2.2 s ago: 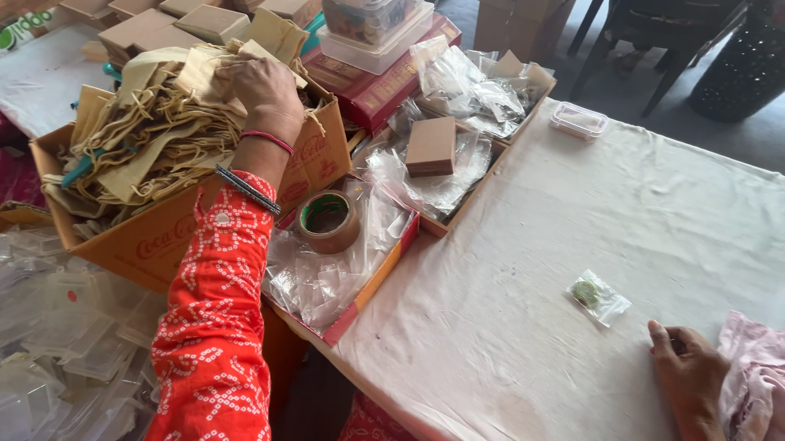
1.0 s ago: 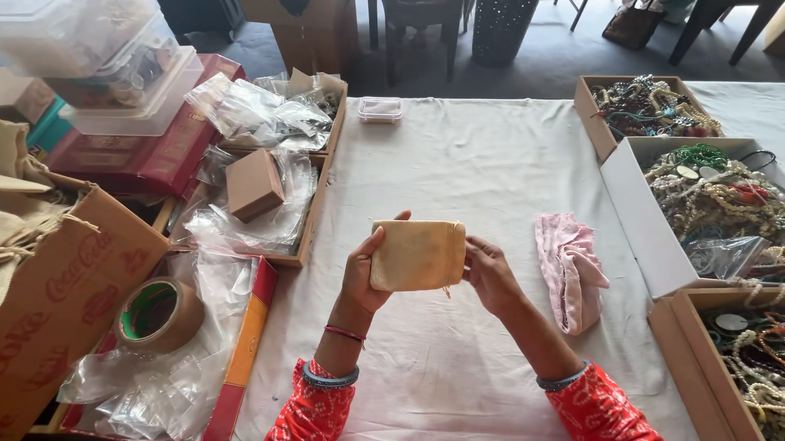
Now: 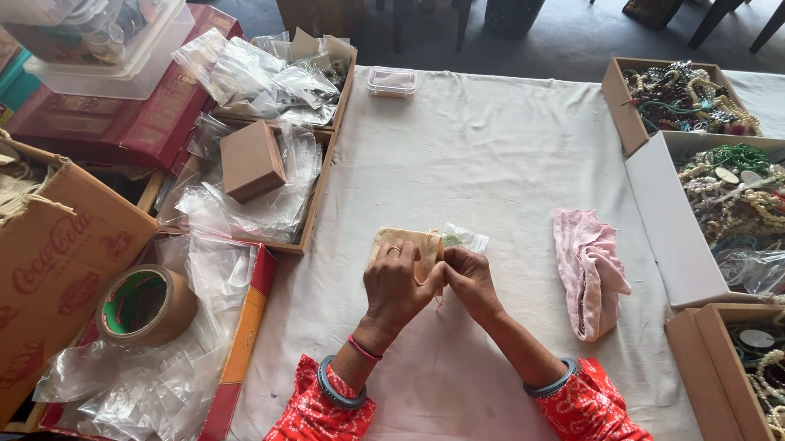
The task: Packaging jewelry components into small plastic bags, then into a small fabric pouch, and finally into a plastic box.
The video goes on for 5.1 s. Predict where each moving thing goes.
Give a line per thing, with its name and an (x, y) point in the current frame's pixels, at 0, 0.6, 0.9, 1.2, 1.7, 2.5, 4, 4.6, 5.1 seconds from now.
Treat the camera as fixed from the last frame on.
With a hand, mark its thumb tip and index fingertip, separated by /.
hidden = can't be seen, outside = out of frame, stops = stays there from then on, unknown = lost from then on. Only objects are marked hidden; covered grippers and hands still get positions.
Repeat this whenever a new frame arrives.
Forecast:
beige drawstring fabric pouch: (406, 251) (414, 250) (411, 249) (407, 249) (416, 244) (420, 246) (430, 247) (436, 254) (437, 247)
small plastic bag with green jewelry: (462, 240) (462, 240) (462, 240) (463, 247) (492, 242) (484, 247) hidden hidden hidden
left hand: (441, 264)/(416, 262) (419, 257)/(412, 260) (412, 251)/(408, 259) (409, 249)/(410, 255) (434, 242)/(435, 248) (449, 247)/(446, 252) (465, 258)/(460, 259) (456, 293)/(445, 286) (424, 260)/(424, 261)
right hand: (438, 260)/(433, 263) (443, 254)/(441, 248) (484, 235)/(483, 233) (462, 257)/(486, 240) (502, 235)/(509, 235) (493, 246)/(497, 232) (461, 269)/(451, 262) (490, 238)/(461, 230) (499, 236)/(497, 236)

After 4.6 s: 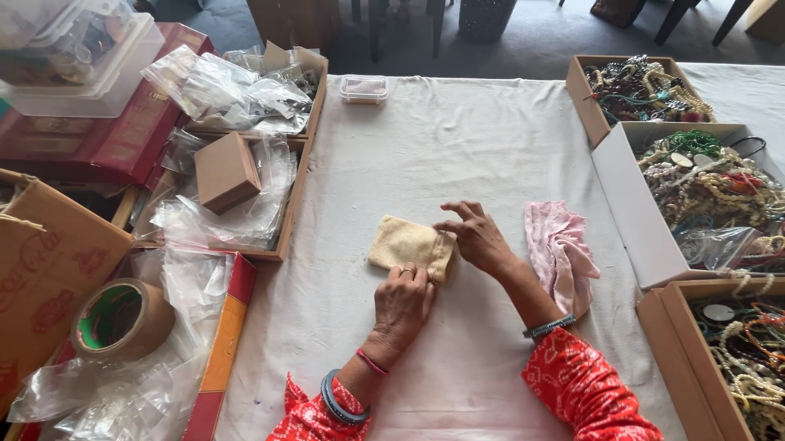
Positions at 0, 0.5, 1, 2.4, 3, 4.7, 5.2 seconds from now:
beige drawstring fabric pouch: (411, 249) (410, 241) (398, 244) (401, 247) (394, 237) (469, 187) (469, 187)
left hand: (431, 285)/(421, 279) (397, 254)/(398, 256) (387, 249)/(388, 252) (369, 261)/(373, 263) (355, 242)/(354, 237) unknown
right hand: (462, 230)/(434, 224) (470, 227)/(469, 228) (442, 257)/(433, 241) (478, 242)/(471, 230) (415, 255)/(408, 239) (458, 227)/(462, 201) (457, 228)/(463, 202)

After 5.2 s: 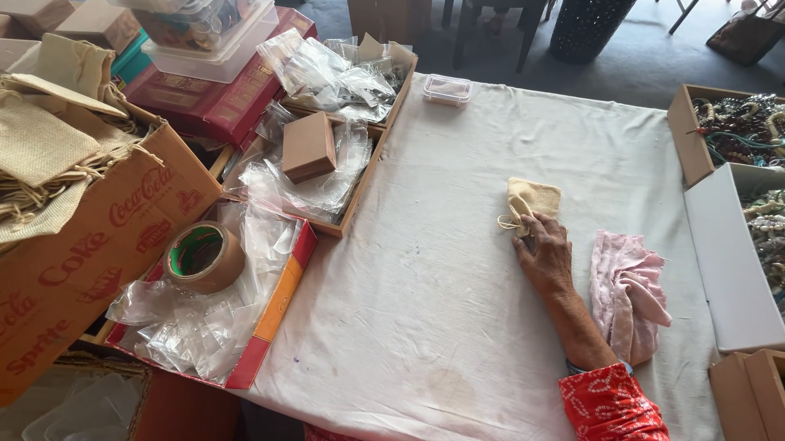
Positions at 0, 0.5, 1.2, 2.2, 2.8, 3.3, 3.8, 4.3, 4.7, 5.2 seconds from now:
beige drawstring fabric pouch: (534, 205) (526, 207) (518, 200) stops
pink cloth: (627, 294) (627, 294) (602, 274) (441, 236) (489, 250) (476, 264) (476, 251) (503, 271) (489, 271) (488, 276)
small clear hinged plastic box: hidden hidden (473, 236) (445, 230) (469, 236) (455, 231) (469, 233) (483, 251) (469, 238) (472, 247)
right hand: (514, 243)/(524, 218) (518, 238)/(522, 217) (578, 300)/(588, 275) (449, 260)/(446, 235) (497, 234)/(499, 216) (493, 244)/(486, 236) (485, 234)/(487, 214) (514, 220)/(502, 223) (488, 232)/(486, 219) (484, 240)/(481, 228)

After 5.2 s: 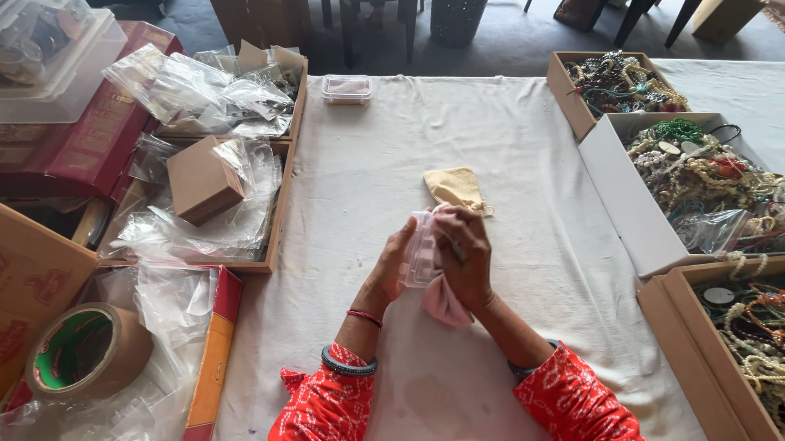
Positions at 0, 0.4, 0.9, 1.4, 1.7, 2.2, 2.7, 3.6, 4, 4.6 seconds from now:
pink cloth: (445, 276) (437, 275) (420, 263) (433, 279) (413, 248) (438, 265) (431, 268) (441, 252) (447, 265) (448, 269)
small clear hinged plastic box: (421, 249) (414, 249) (379, 225) (391, 226) (377, 218) (376, 223) (409, 241) (414, 246) (430, 261) (415, 257)
left hand: (406, 217)/(434, 219) (402, 216)/(424, 210) (345, 204)/(387, 198) (372, 206)/(401, 203) (349, 210)/(364, 201) (348, 208)/(354, 191) (393, 209)/(399, 196) (395, 210)/(411, 204) (441, 253)/(425, 216) (402, 232)/(418, 204)
right hand: (432, 239)/(427, 227) (421, 249)/(418, 241) (401, 268)/(395, 261) (418, 250)/(412, 240) (400, 269)/(387, 258) (428, 246)/(421, 241) (424, 252)/(408, 243) (448, 230)/(444, 224) (449, 217)/(442, 219) (447, 231)/(435, 224)

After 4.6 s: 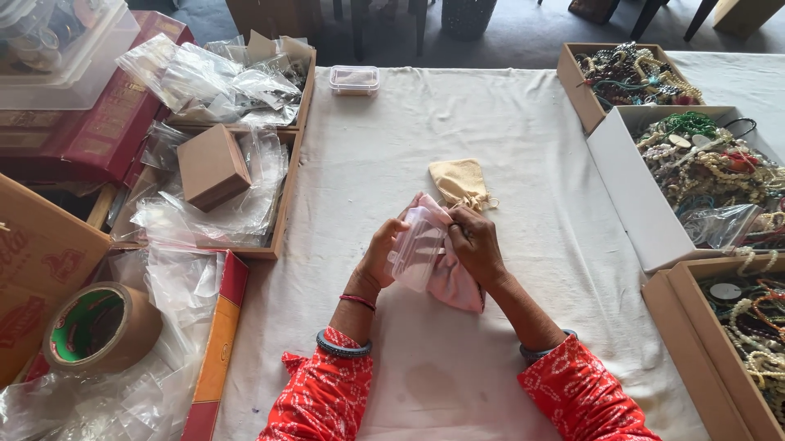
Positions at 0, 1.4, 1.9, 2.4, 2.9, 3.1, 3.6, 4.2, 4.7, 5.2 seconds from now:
pink cloth: (451, 261) (446, 270) (442, 262) (424, 257) (449, 255) (453, 247) (434, 240) (450, 253) (448, 261) (448, 250)
small clear hinged plastic box: (418, 247) (392, 218) (390, 216) (389, 212) (419, 207) (416, 206) (429, 219) (400, 205) (410, 204) (425, 208)
left hand: (406, 222)/(423, 195) (376, 199)/(381, 194) (370, 201)/(376, 198) (361, 204)/(369, 201) (405, 223)/(393, 189) (405, 222)/(398, 192) (405, 207)/(421, 200) (361, 205)/(385, 199) (375, 203)/(386, 205) (389, 205)/(397, 210)
right hand: (452, 223)/(439, 216) (436, 239)/(423, 235) (436, 235)/(427, 222) (407, 267)/(402, 259) (460, 216)/(459, 208) (467, 212)/(463, 204) (434, 228)/(423, 220) (455, 225)/(445, 215) (447, 228)/(442, 224) (455, 213)/(459, 200)

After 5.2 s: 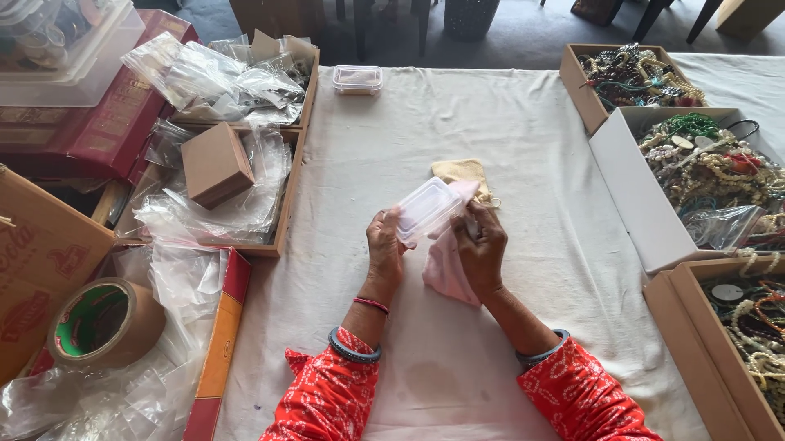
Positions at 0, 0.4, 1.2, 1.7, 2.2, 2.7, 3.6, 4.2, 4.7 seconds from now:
pink cloth: (450, 251) (446, 249) (443, 231) (542, 231) (597, 241) stops
small clear hinged plastic box: (427, 209) (412, 196) (424, 187) (426, 212) (436, 229) (448, 219) (454, 223) (463, 219) (444, 239)
left hand: (391, 206)/(400, 211) (404, 210)/(401, 202) (410, 212)/(421, 204) (394, 206)/(405, 200) (405, 208)/(416, 210) (453, 238)/(417, 191) (443, 245)/(422, 191) (392, 201)/(430, 208) (421, 215)/(440, 219)
right hand: (457, 215)/(461, 201) (450, 221)/(450, 213) (420, 253)/(415, 242) (568, 192)/(564, 200) (441, 264)/(434, 210) (444, 231)/(448, 203) (489, 201)/(484, 206) (486, 203)/(484, 190) (512, 209)/(525, 184)

